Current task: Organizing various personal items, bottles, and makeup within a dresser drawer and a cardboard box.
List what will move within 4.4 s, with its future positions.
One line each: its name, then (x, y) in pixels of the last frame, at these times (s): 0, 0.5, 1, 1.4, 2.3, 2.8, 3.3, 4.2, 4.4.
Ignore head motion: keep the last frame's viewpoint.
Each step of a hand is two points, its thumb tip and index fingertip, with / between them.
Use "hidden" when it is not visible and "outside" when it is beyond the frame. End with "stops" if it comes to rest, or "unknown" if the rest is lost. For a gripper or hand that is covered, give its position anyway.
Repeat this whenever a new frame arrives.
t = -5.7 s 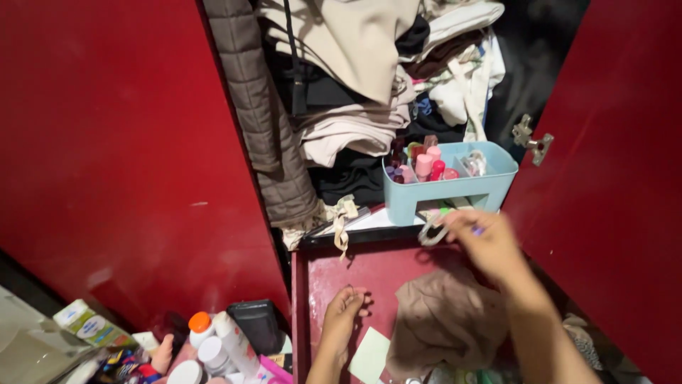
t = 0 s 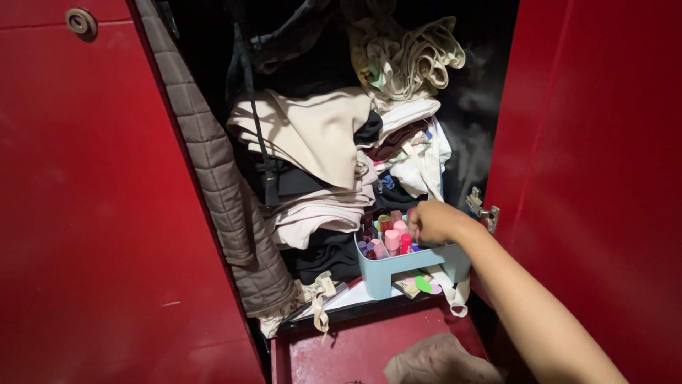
thin dark hair tie: hidden (449, 267) (356, 372) (356, 362) hidden hidden hidden (410, 254) (410, 254)
right hand: (421, 235)/(414, 233) (424, 251)/(424, 251) (366, 377)/(362, 375) (366, 352)/(367, 354) (389, 319)/(386, 315) (424, 225)/(430, 222) (429, 223)/(415, 219) outside outside

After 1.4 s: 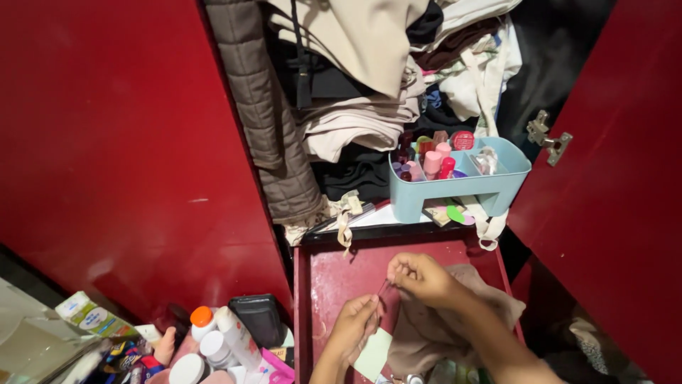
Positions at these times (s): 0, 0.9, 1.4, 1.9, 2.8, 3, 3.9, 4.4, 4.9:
small round green and silver tin: hidden hidden hidden hidden outside outside (380, 320) (377, 320) (366, 317)
thin dark hair tie: (383, 288) hidden hidden hidden (456, 187) stops
left hand: (374, 297)/(382, 309) (346, 290)/(354, 282) (347, 292)/(354, 289) (345, 291)/(352, 288) (331, 299)/(337, 296) (333, 301)/(339, 300) (365, 305)/(381, 312) (364, 303)/(378, 307) (344, 296)/(370, 314)
right hand: (391, 280)/(392, 281) (419, 252)/(416, 248) (473, 158)/(480, 156) (478, 156)/(462, 151) outside outside (376, 336)/(377, 301) (372, 340)/(378, 304) (380, 337)/(381, 298)

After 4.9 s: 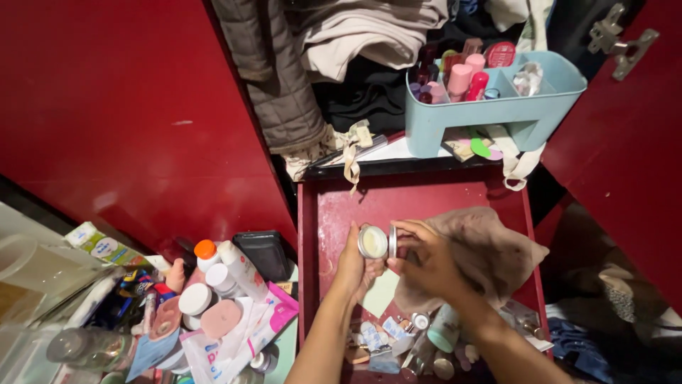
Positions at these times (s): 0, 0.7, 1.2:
left hand: (352, 222)/(379, 240) (364, 225)/(390, 229) (365, 224)/(389, 218)

